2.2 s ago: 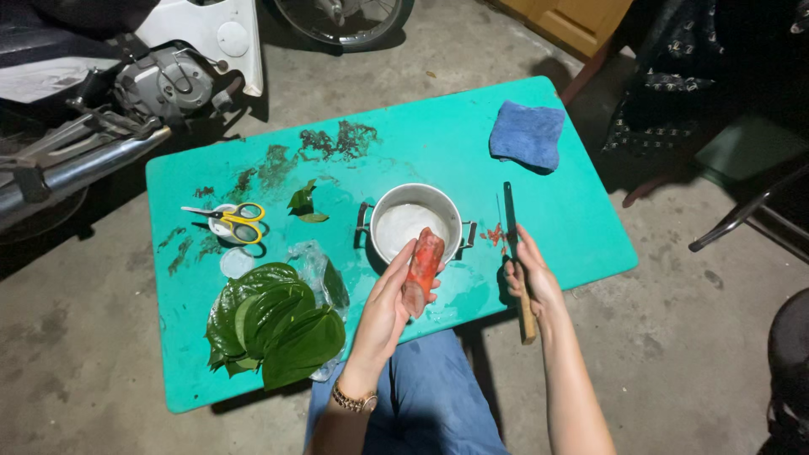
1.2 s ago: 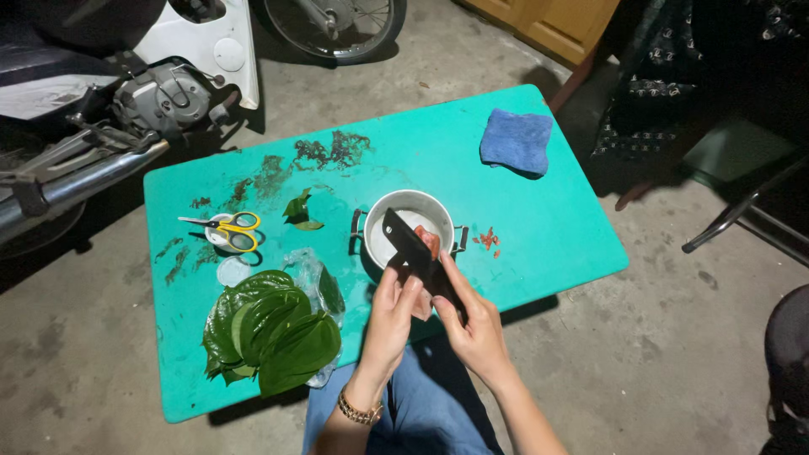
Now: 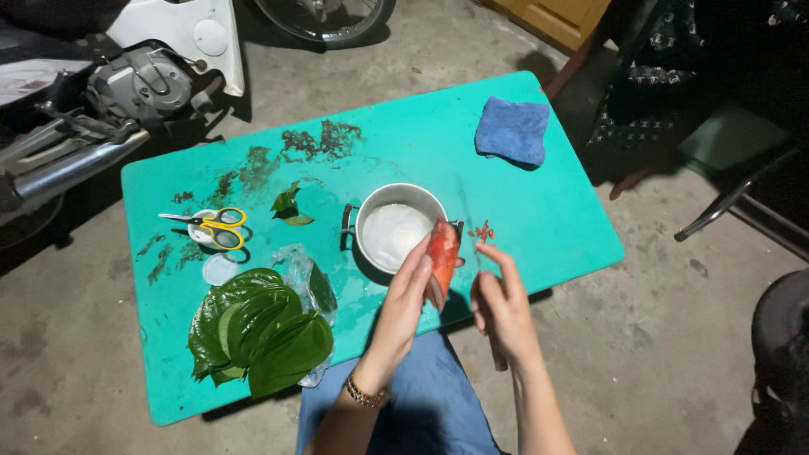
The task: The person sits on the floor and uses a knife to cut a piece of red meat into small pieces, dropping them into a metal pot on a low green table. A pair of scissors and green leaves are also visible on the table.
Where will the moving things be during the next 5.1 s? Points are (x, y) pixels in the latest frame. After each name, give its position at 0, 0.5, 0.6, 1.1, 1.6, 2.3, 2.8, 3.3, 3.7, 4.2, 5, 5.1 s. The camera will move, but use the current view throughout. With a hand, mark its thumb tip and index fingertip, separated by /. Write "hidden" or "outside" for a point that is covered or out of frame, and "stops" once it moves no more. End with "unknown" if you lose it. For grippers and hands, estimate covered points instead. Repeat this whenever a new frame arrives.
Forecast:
dark-bladed knife with wooden handle: (482, 274) (452, 291) (454, 284) (450, 253) (499, 253) (488, 254) (484, 250) (447, 300) (498, 265) (478, 284) (430, 282) (426, 280)
red meat-like chunk: (440, 263) (430, 255) (433, 265) (440, 269) (445, 271) (412, 276) (408, 276) (413, 292) (409, 291) (407, 274) (401, 292) (398, 294)
left hand: (426, 261)/(438, 234) (419, 262)/(428, 238) (423, 265)/(430, 240) (432, 261)/(445, 256) (423, 261)/(448, 245) (395, 265)/(425, 255) (392, 262)/(423, 258) (409, 273)/(428, 276) (400, 272)/(426, 274) (402, 272)/(415, 266) (419, 290)/(422, 277) (417, 288)/(420, 270)
right hand: (484, 275)/(478, 249) (449, 311)/(461, 268) (452, 303)/(464, 260) (450, 277)/(458, 233) (508, 237)/(494, 223) (487, 234)/(473, 229) (486, 239)/(480, 217) (456, 306)/(436, 272) (509, 262)/(482, 247) (476, 285)/(474, 252) (432, 310)/(439, 260) (431, 310)/(435, 263)

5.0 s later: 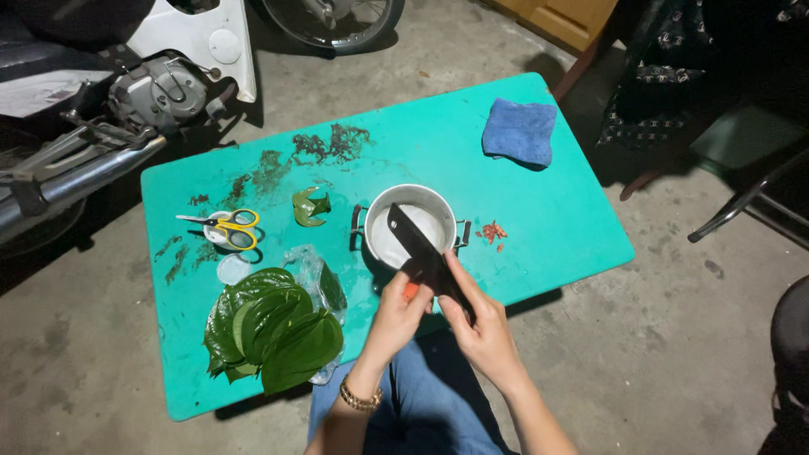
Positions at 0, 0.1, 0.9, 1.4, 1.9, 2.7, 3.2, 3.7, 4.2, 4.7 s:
dark-bladed knife with wooden handle: (442, 274) (438, 274) (452, 306) (489, 262) (509, 252) (501, 247) (462, 285) (450, 304) (455, 292) (482, 275)
red meat-like chunk: (413, 287) (410, 289) (426, 256) (440, 278) (424, 271) (410, 279) (416, 269) (415, 277) (415, 287) (423, 297)
left hand: (431, 285)/(434, 273) (429, 282)/(432, 266) (415, 275)/(419, 263) (442, 280)/(448, 266) (418, 271)/(430, 263) (393, 265)/(424, 267) (402, 271)/(416, 257) (406, 283)/(415, 267) (412, 285)/(425, 281) (414, 281)/(438, 281)
right hand: (444, 301)/(452, 253) (443, 302)/(447, 257) (449, 325)/(454, 278) (489, 273)/(487, 236) (511, 228)/(495, 252) (499, 240)/(504, 221) (459, 302)/(460, 263) (443, 322)/(452, 273) (450, 314)/(462, 261) (486, 291)/(481, 258)

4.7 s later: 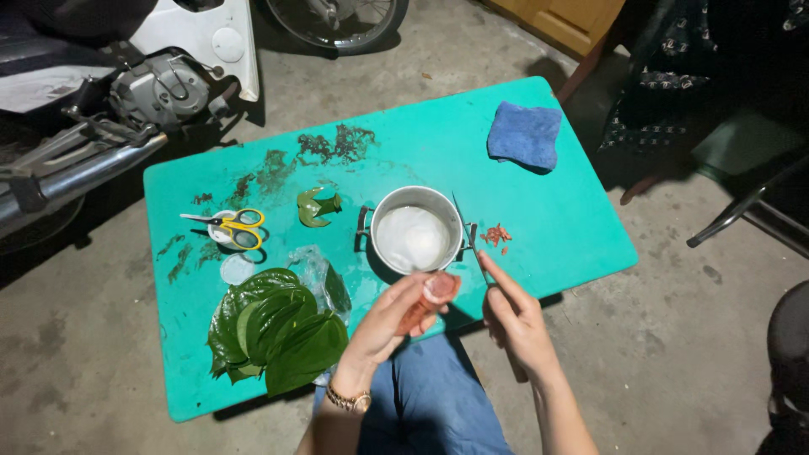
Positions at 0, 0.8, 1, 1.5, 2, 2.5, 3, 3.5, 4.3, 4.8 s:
dark-bladed knife with wooden handle: (487, 278) (506, 248) (525, 236) (517, 232) (508, 248) (442, 310) (384, 327) (390, 311) (409, 301) (422, 295)
red meat-like chunk: (427, 300) (448, 258) (478, 239) (486, 240) (474, 246) (396, 311) (337, 337) (339, 319) (361, 299) (385, 295)
metal pot with two handles: (416, 230) (416, 230) (416, 230) (416, 230) (416, 230) (416, 230) (406, 228) (412, 227) (416, 251) (421, 264)
left hand: (419, 284)/(443, 283) (440, 245)/(458, 233) (470, 225)/(489, 220) (484, 225)/(494, 208) (474, 231)/(479, 212) (387, 297)/(398, 272) (324, 327)/(338, 298) (322, 311)/(340, 287) (348, 288)/(366, 270) (375, 279)/(393, 258)
right hand: (491, 293)/(485, 260) (498, 257)/(536, 218) (514, 248)/(556, 208) (509, 241)/(547, 205) (526, 221)/(535, 206) (505, 224)/(511, 225) (404, 238)/(403, 232) (418, 229)/(404, 206) (427, 318)/(420, 295) (466, 300)/(465, 270)

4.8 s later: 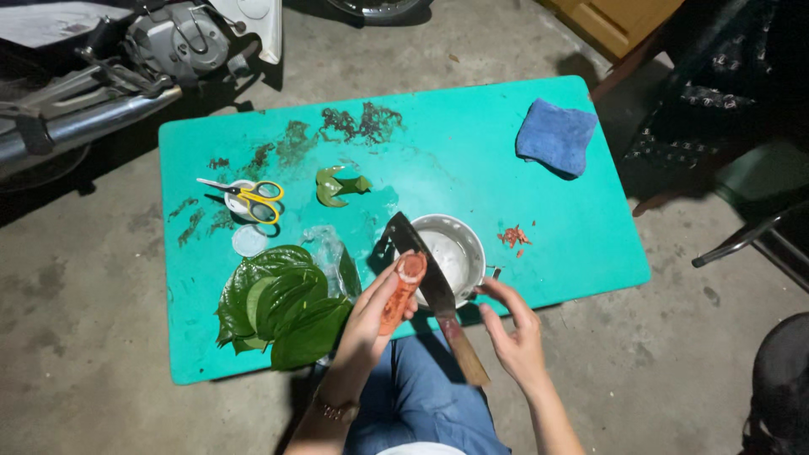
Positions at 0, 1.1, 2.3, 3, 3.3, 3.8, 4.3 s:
dark-bladed knife with wooden handle: (439, 297) (439, 312) (412, 323) (414, 321) (413, 317) (414, 308) (414, 299)
red meat-like chunk: (401, 292) (392, 287) (383, 269) (386, 268) (388, 268) (398, 274) (396, 280)
left hand: (392, 276)/(411, 255) (378, 276)/(400, 265) (374, 278)/(376, 245) (374, 281)/(375, 244) (375, 282)/(381, 250) (389, 294)/(393, 265) (391, 297)/(395, 273)
right hand: (482, 307)/(485, 276) (437, 333)/(440, 292) (416, 349)/(421, 306) (414, 344)/(425, 297) (413, 341)/(426, 291) (409, 332)/(427, 274) (412, 322)/(419, 272)

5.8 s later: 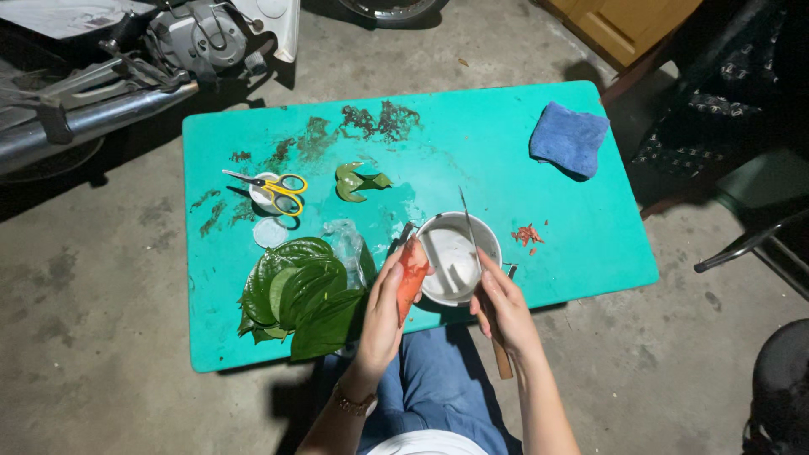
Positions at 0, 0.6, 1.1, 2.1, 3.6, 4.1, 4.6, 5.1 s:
dark-bladed knife with wooden handle: (484, 282) (479, 285) (549, 297) (436, 307) (432, 295) (443, 293) (479, 311) (468, 307)
red meat-like chunk: (410, 278) (412, 278) (414, 276) (417, 259) (424, 277) (432, 281) stops
left hand: (395, 267)/(416, 247) (400, 267)/(417, 248) (402, 266)/(419, 251) (409, 274)/(414, 243) (414, 293)/(424, 280) (422, 289)/(430, 270) (416, 280)/(436, 256) (424, 284)/(432, 262)
right hand: (489, 273)/(477, 251) (482, 277)/(477, 249) (557, 292)/(544, 262) (434, 326)/(444, 278) (433, 316)/(441, 281) (450, 312)/(452, 270) (491, 293)/(465, 301) (481, 307)/(461, 276)

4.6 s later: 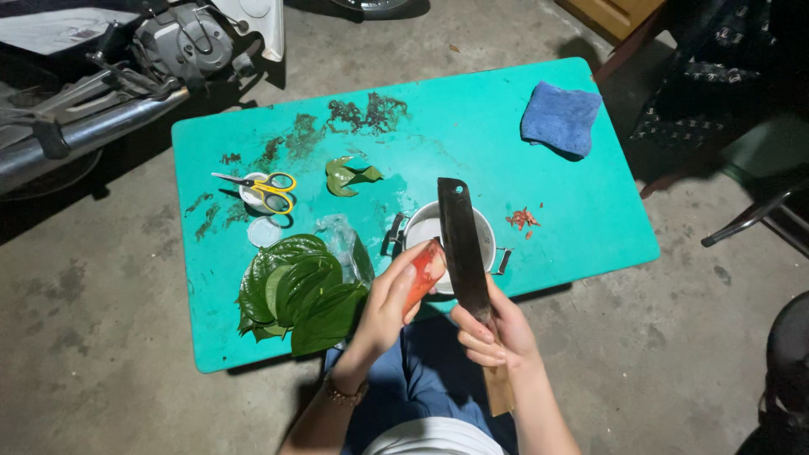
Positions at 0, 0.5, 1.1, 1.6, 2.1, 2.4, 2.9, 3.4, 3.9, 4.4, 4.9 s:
dark-bladed knife with wooden handle: (475, 296) (464, 293) (474, 296) (487, 290) (478, 279) (445, 294) (424, 296) (429, 287) (469, 272) (463, 274) (503, 273)
red meat-like chunk: (423, 273) (427, 268) (426, 275) (424, 291) (404, 278) (407, 277) (405, 258) (420, 274) (422, 283) (413, 274) (401, 267)
left hand: (410, 267)/(430, 243) (419, 272)/(426, 250) (416, 271)/(430, 246) (409, 281)/(439, 270) (387, 259)/(413, 258) (393, 262)/(407, 248) (394, 260)/(399, 226) (418, 292)/(420, 261) (407, 267)/(432, 246) (402, 260)/(424, 239) (384, 259)/(402, 225)
right hand: (487, 278)/(460, 286) (477, 292)/(457, 262) (490, 283)/(459, 269) (502, 268)/(469, 273) (480, 273)/(470, 249) (447, 304)/(448, 260) (426, 318)/(434, 266) (431, 305)/(439, 256) (473, 275)/(462, 248) (463, 273)/(456, 249) (511, 260)/(489, 248)

